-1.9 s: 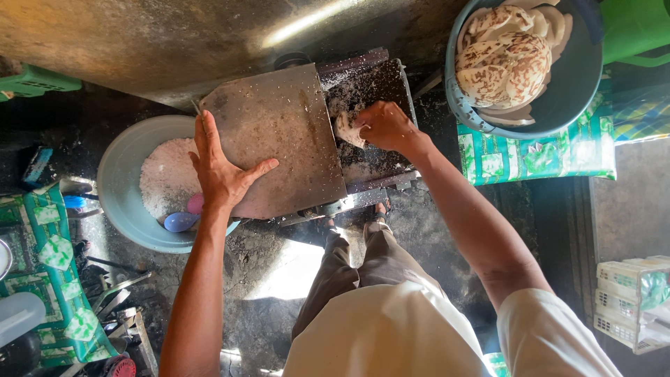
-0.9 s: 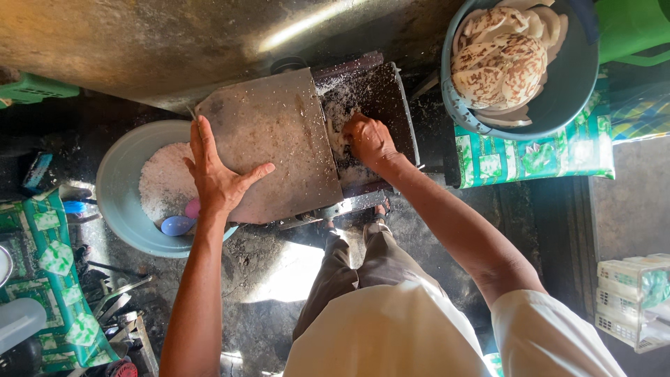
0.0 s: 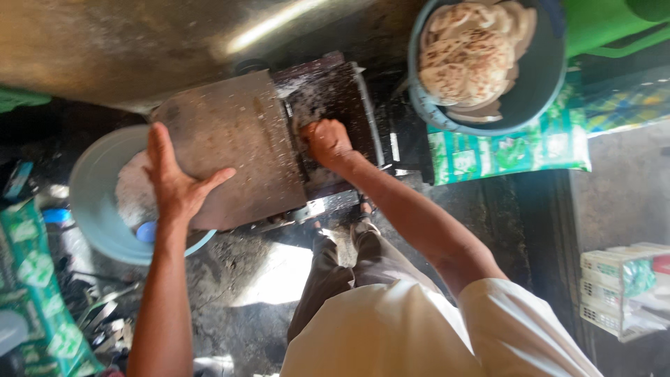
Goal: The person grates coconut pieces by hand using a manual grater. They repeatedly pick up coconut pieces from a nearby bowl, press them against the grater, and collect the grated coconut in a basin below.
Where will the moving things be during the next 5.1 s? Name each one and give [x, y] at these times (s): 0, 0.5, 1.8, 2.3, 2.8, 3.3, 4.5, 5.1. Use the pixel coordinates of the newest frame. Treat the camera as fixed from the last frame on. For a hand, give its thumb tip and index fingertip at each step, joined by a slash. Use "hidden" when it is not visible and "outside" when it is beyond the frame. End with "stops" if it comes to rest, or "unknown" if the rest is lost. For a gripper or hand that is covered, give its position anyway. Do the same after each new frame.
rounded brown-speckled coconut piece: [473, 65] [474, 67] [332, 120] [315, 118] [319, 125] [319, 135] [315, 146] [318, 133]
right hand: [309, 136]/[308, 136] [474, 90]/[509, 65] [347, 117]/[322, 95] [321, 114]/[300, 98] [325, 122]/[306, 108] [320, 134]/[300, 122] [317, 149]/[307, 136] [313, 122]/[305, 114]

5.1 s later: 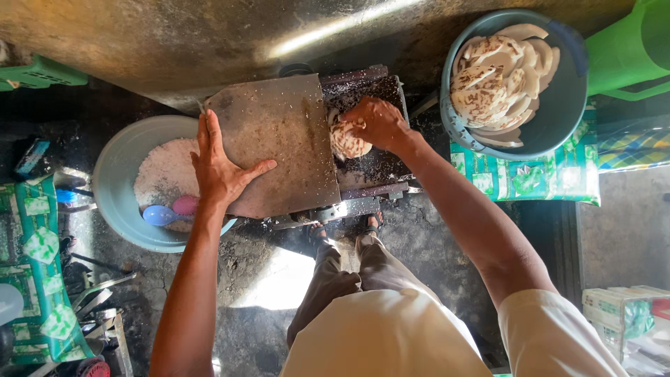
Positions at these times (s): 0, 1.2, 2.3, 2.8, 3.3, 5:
rounded brown-speckled coconut piece: [351, 138] [348, 135] [355, 146] [342, 123] [345, 147] [338, 143]
right hand: [351, 126]/[343, 117] [352, 134]/[348, 113] [364, 157]/[356, 133] [348, 116]/[350, 106] [351, 139]/[342, 127] [349, 134]/[343, 135]

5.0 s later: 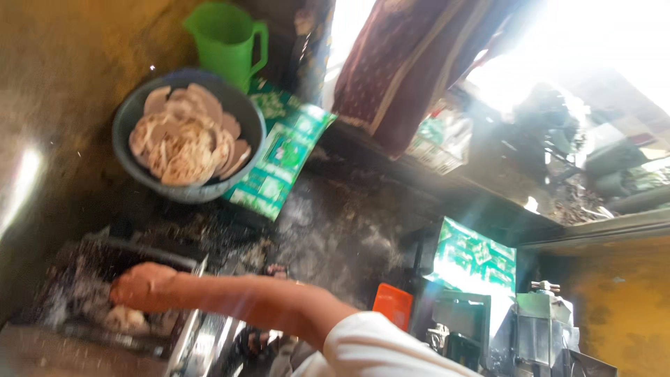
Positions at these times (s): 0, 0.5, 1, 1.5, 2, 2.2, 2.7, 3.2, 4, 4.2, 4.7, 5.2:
right hand: [123, 301]/[122, 306] [129, 292]/[115, 298] [121, 299]/[123, 305] [139, 300]/[152, 299] [136, 298]/[148, 300] [147, 294]/[153, 295] [133, 302]/[139, 307] [153, 187]/[138, 192] [194, 155]/[181, 149] [194, 147]/[179, 144] [178, 113]/[168, 113] [163, 100]/[150, 97]

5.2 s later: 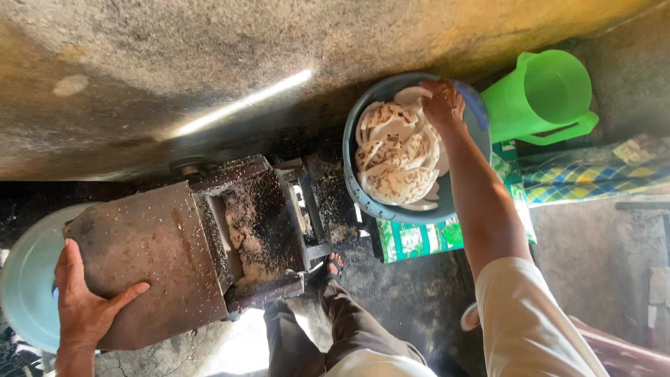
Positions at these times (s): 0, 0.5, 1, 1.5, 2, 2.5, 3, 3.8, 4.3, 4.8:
long curved coconut slice: [412, 93] [433, 91] [459, 52] [279, 197] [246, 206] [245, 204] [245, 204] [249, 228] [242, 231] [244, 200]
left hand: [141, 288]/[64, 243] [140, 287]/[65, 239] [141, 286]/[64, 240] [147, 282]/[60, 241] [152, 273]/[54, 241] stops
right hand: [427, 95]/[421, 83] [446, 101]/[448, 88] [470, 83]/[478, 82] [301, 216]/[283, 187] [274, 207]/[244, 193] [263, 207]/[237, 197] [259, 207]/[236, 196] [264, 232]/[248, 227] [250, 233]/[237, 231] [258, 202]/[243, 196]

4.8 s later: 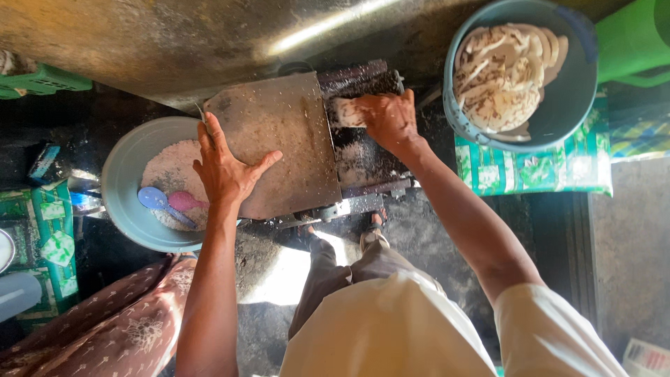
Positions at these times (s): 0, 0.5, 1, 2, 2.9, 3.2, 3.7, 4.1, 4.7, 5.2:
long curved coconut slice: [349, 112] [356, 114] [346, 163] [338, 138] [342, 135] [339, 136] hidden hidden hidden hidden
large notched speckled coconut piece: [501, 106] [501, 106] [501, 106] [501, 106] [501, 106] [501, 106] [501, 106] [501, 106] [511, 120] [527, 109]
right hand: [365, 113]/[353, 105] [373, 113]/[365, 115] [356, 161]/[349, 157] [347, 139]/[353, 126] [359, 125]/[352, 131] [354, 130]/[348, 133] [348, 132]/[346, 138] [420, 106]/[414, 110] [527, 123]/[520, 100] [583, 121]/[564, 68]

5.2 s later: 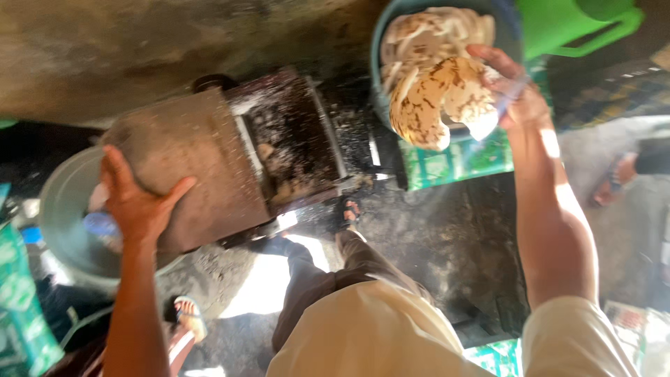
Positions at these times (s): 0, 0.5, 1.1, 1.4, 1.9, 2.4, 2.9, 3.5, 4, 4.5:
large notched speckled coconut piece: [442, 99] [288, 131] [283, 134] [284, 134] [283, 132] [281, 132] [282, 142] [286, 142] [285, 143] [280, 135]
right hand: [493, 108]/[470, 53] [304, 121]/[287, 110] [290, 135]/[285, 121] [291, 137]/[288, 119] [292, 136]/[288, 121] [288, 134]/[288, 111] [280, 141]/[280, 125] [290, 146]/[283, 129] [290, 146]/[282, 129] [290, 141]/[281, 106]

